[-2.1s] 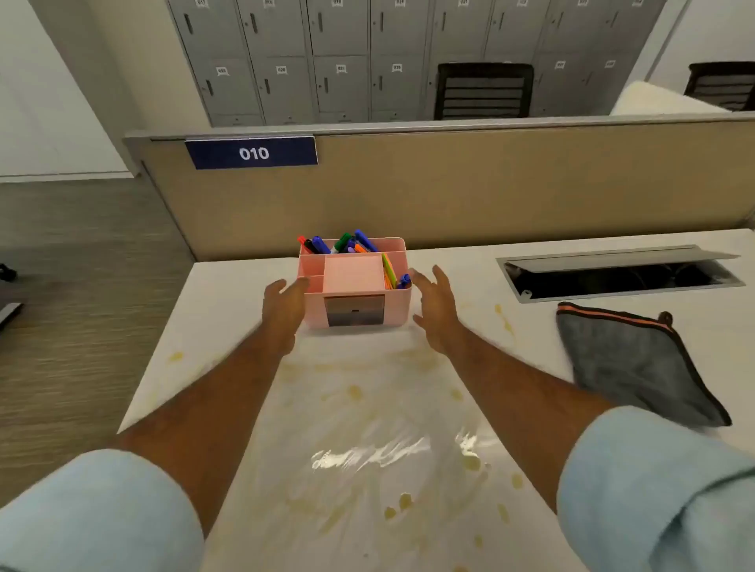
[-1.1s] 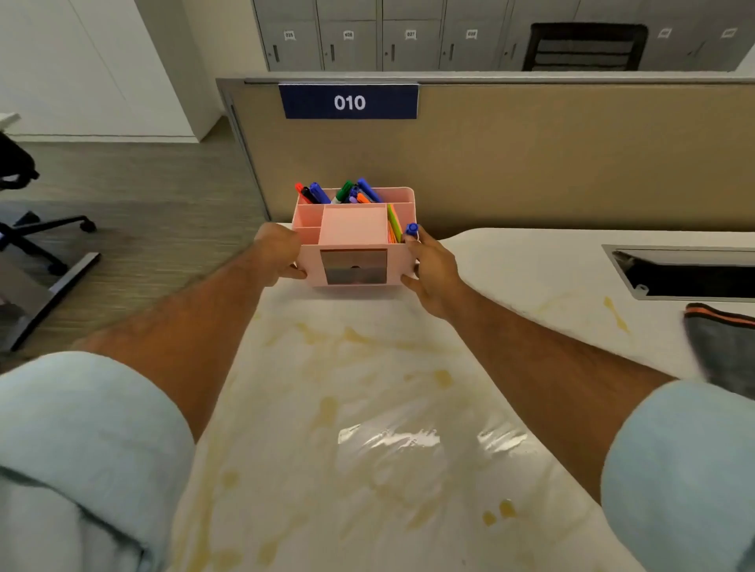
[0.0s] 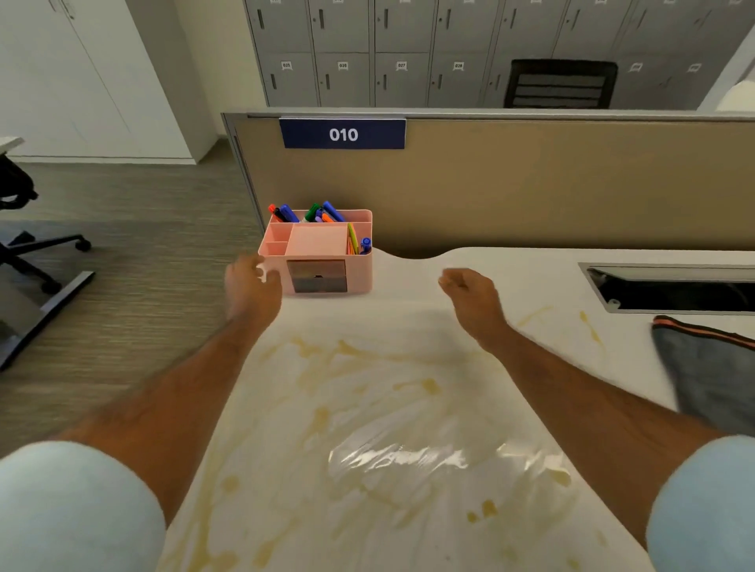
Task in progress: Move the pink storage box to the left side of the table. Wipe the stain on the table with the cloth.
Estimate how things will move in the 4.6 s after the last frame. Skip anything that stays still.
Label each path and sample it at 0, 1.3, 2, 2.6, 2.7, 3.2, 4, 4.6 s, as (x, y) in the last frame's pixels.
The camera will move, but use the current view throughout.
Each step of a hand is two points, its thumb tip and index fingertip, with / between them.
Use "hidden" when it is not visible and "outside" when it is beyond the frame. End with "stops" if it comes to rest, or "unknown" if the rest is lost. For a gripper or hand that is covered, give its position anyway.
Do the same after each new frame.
gray cloth with orange trim: (710, 369) outside outside (630, 421) (587, 459) (525, 476) (537, 445) (549, 562)
left hand: (268, 271)/(265, 269) (742, 412)/(681, 399) outside (586, 338)/(580, 313) (513, 363)/(515, 348) (448, 425)/(450, 401) outside/(362, 542) outside/(394, 554)
right hand: (441, 281)/(441, 275) outside outside (712, 376)/(694, 354) (644, 389)/(629, 370) (494, 445)/(507, 408) (471, 444)/(468, 406) outside/(468, 523)

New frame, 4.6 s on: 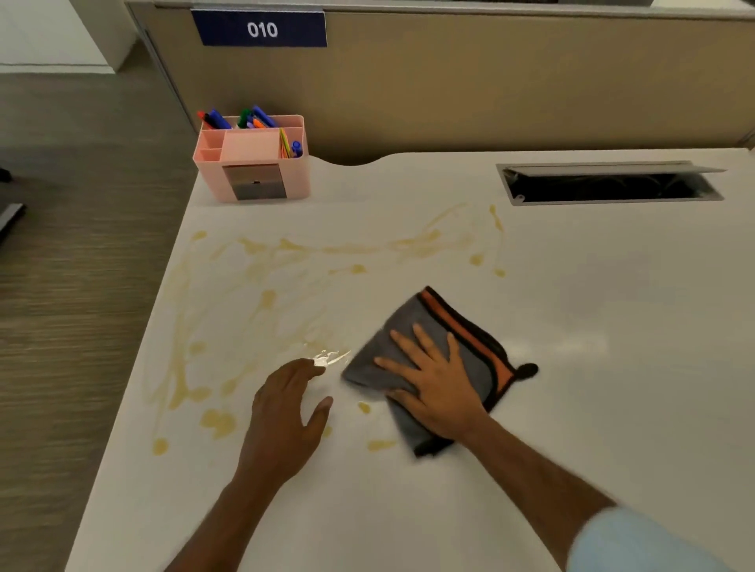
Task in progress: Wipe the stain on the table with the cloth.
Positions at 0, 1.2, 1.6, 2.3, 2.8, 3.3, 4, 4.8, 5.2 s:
gray cloth with orange trim: (429, 368) (481, 417) (427, 425) (474, 396) (422, 410) (369, 433) (414, 392) (480, 318) (524, 323)
left hand: (327, 401)/(321, 371) (257, 499)/(226, 448) (236, 524)/(206, 472) (253, 526)/(229, 475) (231, 532)/(209, 479) (237, 533)/(213, 477) (238, 531)/(214, 476) (370, 425)/(348, 383) (376, 406)/(356, 361)
right hand: (390, 385)/(380, 355) (436, 437)/(425, 397) (384, 464)/(368, 423) (432, 420)/(419, 385) (392, 452)/(369, 419) (337, 486)/(311, 451) (379, 428)/(363, 394) (432, 329)/(430, 302) (475, 330)/(482, 300)

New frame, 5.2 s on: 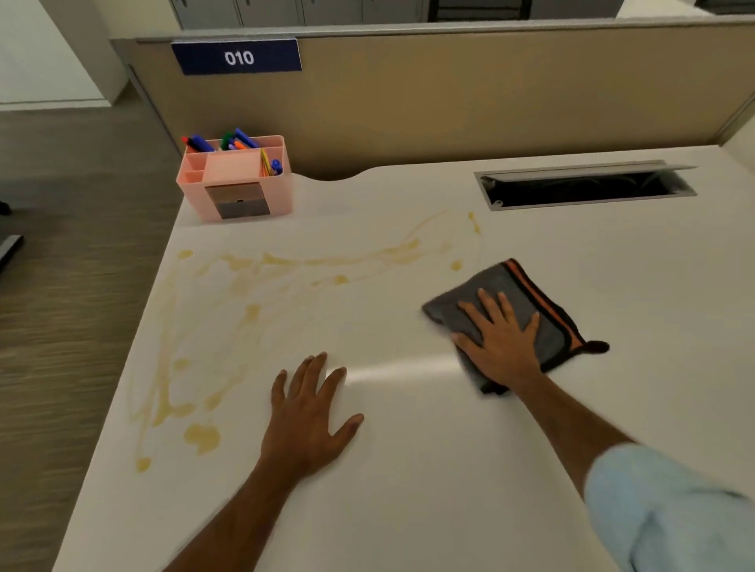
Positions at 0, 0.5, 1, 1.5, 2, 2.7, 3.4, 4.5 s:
gray cloth with orange trim: (504, 323) (514, 312) (503, 337) (411, 351) (341, 392) (392, 405) (499, 364) (464, 282)
left hand: (359, 413)/(340, 369) (363, 398)/(344, 361) (364, 397)/(342, 359) (330, 369)/(314, 340) (271, 342)/(258, 314) (298, 329)/(285, 309) (363, 353)/(348, 326) (389, 361)/(365, 328)
right hand: (456, 333)/(462, 303) (472, 325)/(473, 298) (465, 363)/(465, 322) (377, 386)/(373, 341) (307, 436)/(296, 394) (369, 449)/(349, 409) (466, 394)/(456, 355) (434, 300)/(431, 270)

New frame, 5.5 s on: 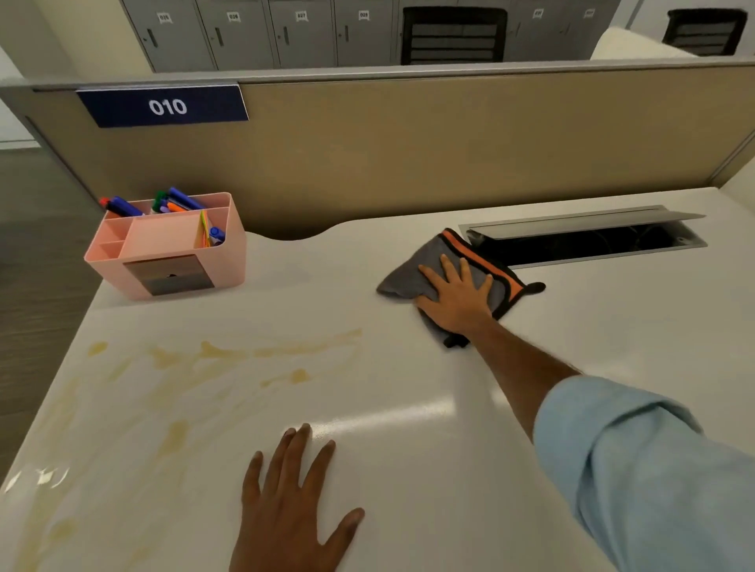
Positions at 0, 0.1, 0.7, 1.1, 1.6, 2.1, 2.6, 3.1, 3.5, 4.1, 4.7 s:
gray cloth with orange trim: (452, 284) (428, 278) (421, 287) (410, 354) (377, 381) (337, 346) (350, 307) (341, 340) (252, 384) (244, 431) (243, 423)
left hand: (360, 512)/(330, 456) (360, 508)/(332, 451) (336, 500)/(311, 451) (326, 499)/(303, 445) (323, 503)/(300, 449) (292, 543)/(273, 497) (291, 549)/(273, 500) (249, 548)/(241, 553) (222, 561)/(211, 554) outside/(10, 552) outside
right hand: (415, 298)/(423, 267) (390, 292)/(398, 263) (378, 299)/(388, 270) (384, 387)/(373, 347) (350, 422)/(335, 379) (305, 379)/(300, 342) (309, 324)/(318, 292) (309, 363)/(304, 328) (227, 422)/(211, 384) (222, 479)/(196, 433) (217, 469)/(200, 421)

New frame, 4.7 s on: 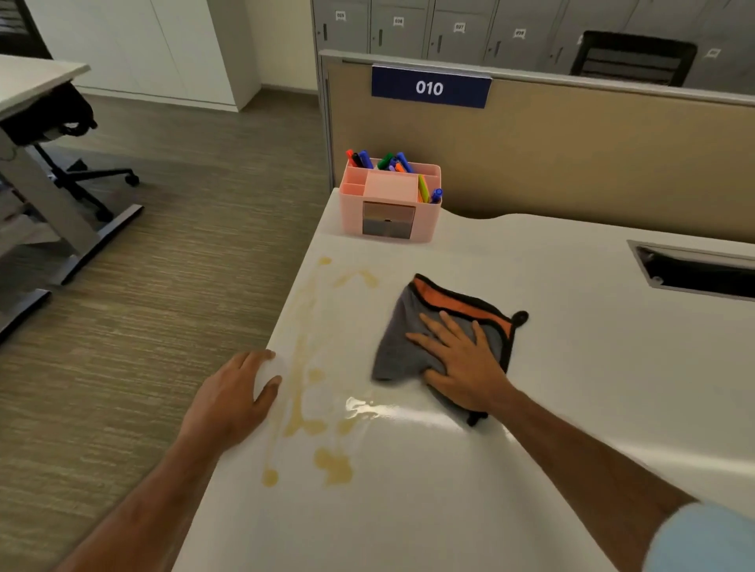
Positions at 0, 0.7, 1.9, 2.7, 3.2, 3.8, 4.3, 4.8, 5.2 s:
gray cloth with orange trim: (446, 343) (410, 324) (443, 346) (368, 368) (383, 387) (310, 388) (398, 420) (467, 383) (434, 424)
left hand: (277, 378)/(271, 355) (275, 378)/(269, 356) (316, 309)/(315, 283) (317, 306)/(312, 284) (334, 315)/(336, 287) (330, 291)/(327, 282) (338, 325)/(341, 294) (342, 323)/(342, 297) (353, 317)/(346, 297)
right hand: (421, 370)/(409, 332) (388, 351)/(380, 303) (414, 380)/(413, 325) (326, 399)/(327, 357) (330, 409)/(345, 362) (259, 427)/(269, 375) (363, 456)/(361, 400) (431, 402)/(433, 360) (412, 468)/(398, 421)

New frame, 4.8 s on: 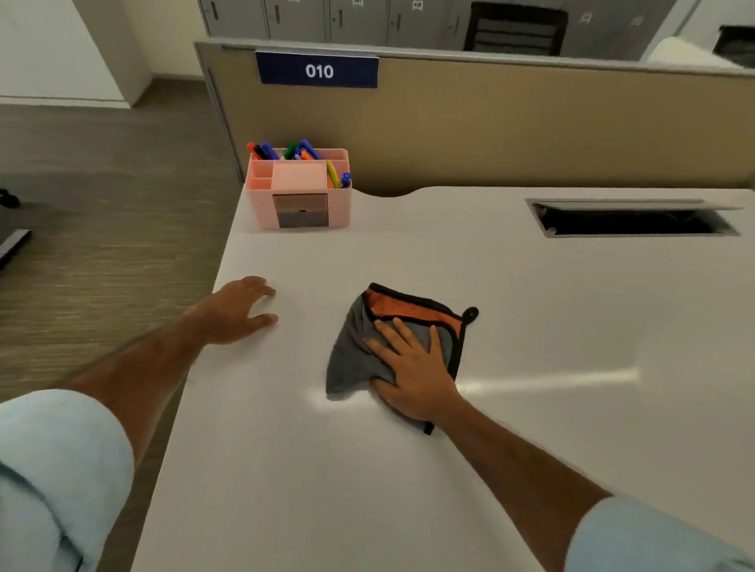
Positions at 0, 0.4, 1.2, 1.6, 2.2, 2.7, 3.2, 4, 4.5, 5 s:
gray cloth with orange trim: (398, 351) (373, 395) (500, 312) (505, 369) (488, 247) (382, 267) (372, 284) (491, 268) (504, 378) (531, 345)
left hand: (272, 319)/(269, 293) (283, 310)/(274, 292) (327, 302)/(305, 278) (314, 306)/(292, 282) (262, 320)/(238, 297) (254, 304)/(229, 282) (258, 317)/(229, 295) (281, 332)/(258, 309) (338, 312)/(323, 287) (382, 306)/(368, 280)
right hand: (368, 376)/(365, 337) (357, 439)/(339, 400) (470, 330)/(465, 303) (497, 409)/(471, 373) (451, 257)/(455, 236) (353, 292)/(348, 266) (353, 310)/(339, 285) (458, 281)/(459, 260) (489, 420)/(468, 380) (509, 368)/(494, 334)

